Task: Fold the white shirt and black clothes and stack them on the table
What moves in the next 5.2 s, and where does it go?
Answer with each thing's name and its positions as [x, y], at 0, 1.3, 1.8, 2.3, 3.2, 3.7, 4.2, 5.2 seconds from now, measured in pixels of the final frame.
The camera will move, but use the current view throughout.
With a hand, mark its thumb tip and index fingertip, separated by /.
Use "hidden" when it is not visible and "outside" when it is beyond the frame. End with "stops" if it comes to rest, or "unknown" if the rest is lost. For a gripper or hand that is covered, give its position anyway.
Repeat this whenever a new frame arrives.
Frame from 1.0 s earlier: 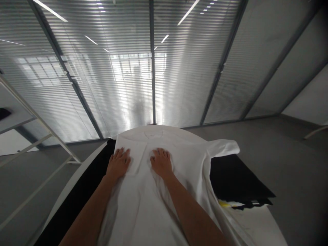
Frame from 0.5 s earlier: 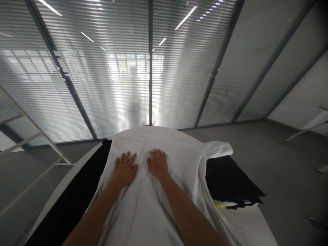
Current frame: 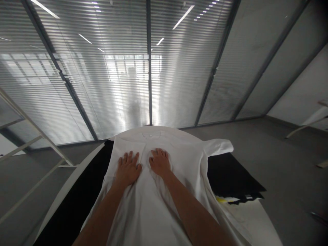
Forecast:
white shirt: [156, 187] hidden [160, 182] [160, 183] [161, 185] [159, 186] [157, 187] [158, 190]

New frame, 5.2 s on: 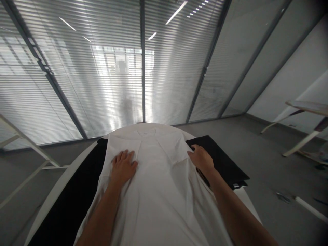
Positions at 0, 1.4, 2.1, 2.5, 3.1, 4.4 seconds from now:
white shirt: [155, 186] [146, 194] [137, 199] [137, 201] [138, 195] [135, 185]
left hand: [134, 161]/[133, 152] [112, 148]/[117, 144] [114, 159]/[114, 153] [112, 159]/[111, 158] [117, 157]/[116, 152] [105, 155]/[107, 155]
right hand: [190, 151]/[192, 147] [155, 143]/[153, 140] [129, 183]/[129, 185] [125, 218]/[123, 211] [139, 158]/[140, 159] [134, 137]/[132, 132]

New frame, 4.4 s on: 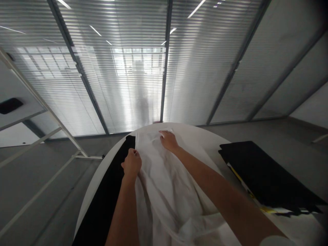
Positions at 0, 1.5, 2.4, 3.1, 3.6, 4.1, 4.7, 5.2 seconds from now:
white shirt: [167, 186] [169, 195] [180, 210] [193, 211] [203, 211] [207, 231] outside outside
right hand: [162, 136]/[160, 131] [202, 209]/[192, 184] [196, 191]/[194, 192] [214, 179]/[209, 177] [233, 193]/[226, 188] outside/[252, 230] outside outside

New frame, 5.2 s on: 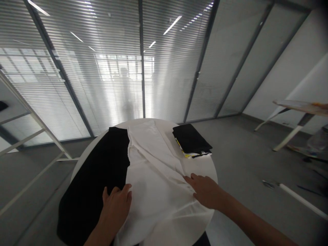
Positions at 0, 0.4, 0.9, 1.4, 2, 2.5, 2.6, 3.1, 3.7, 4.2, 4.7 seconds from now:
white shirt: [156, 181] [156, 186] [158, 190] [158, 189] [155, 185] [154, 182] [153, 182] [154, 182] [151, 180] [150, 172] [149, 166]
left hand: [128, 191]/[132, 186] [132, 207]/[136, 201] [128, 222]/[131, 202] [140, 177]/[134, 166] [138, 161]/[135, 154] [126, 164]/[125, 158] [126, 166]/[126, 159] [126, 165]/[126, 158] [128, 153]/[125, 151] [135, 139]/[130, 142] [130, 137]/[129, 137]
right hand: [199, 193]/[184, 179] [187, 211]/[171, 193] [182, 232]/[161, 205] outside/[130, 240] outside outside/[148, 241] [173, 216]/[163, 207] [204, 232]/[185, 219] [195, 205]/[191, 209] [155, 156]/[154, 148] [157, 159]/[156, 151]

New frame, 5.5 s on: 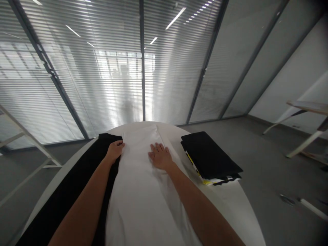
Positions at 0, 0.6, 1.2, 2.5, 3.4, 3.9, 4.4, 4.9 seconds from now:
left hand: [125, 144]/[125, 143] [126, 144]/[126, 145] [129, 142]/[128, 143] [130, 140]/[128, 135] [130, 137]/[127, 136] [129, 137]/[129, 133] [123, 137]/[121, 136] [125, 144]/[125, 141]
right hand: [151, 153]/[152, 145] [153, 150]/[153, 145] [155, 150]/[153, 146] [157, 135]/[158, 134] [162, 130]/[162, 129] [160, 130]/[160, 128] [164, 129]/[164, 127] [168, 133]/[166, 136]

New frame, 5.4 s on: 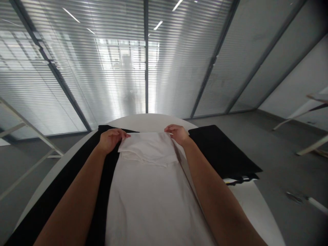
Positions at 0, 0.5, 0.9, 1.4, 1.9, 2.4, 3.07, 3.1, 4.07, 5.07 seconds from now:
left hand: [119, 132]/[122, 136] [130, 135]/[126, 135] [129, 134]/[127, 127] [131, 132]/[131, 126] [144, 145]/[143, 135] [126, 135]/[126, 133] [122, 122]/[122, 119] [121, 122]/[121, 119] [124, 126]/[122, 124] [122, 132]/[120, 128]
right hand: [171, 128]/[168, 129] [163, 136]/[166, 135] [164, 134]/[164, 130] [162, 129]/[164, 124] [157, 135]/[160, 130] [161, 137]/[160, 131] [165, 121]/[165, 120] [165, 121]/[165, 119] [163, 125]/[165, 122] [171, 127]/[171, 124]

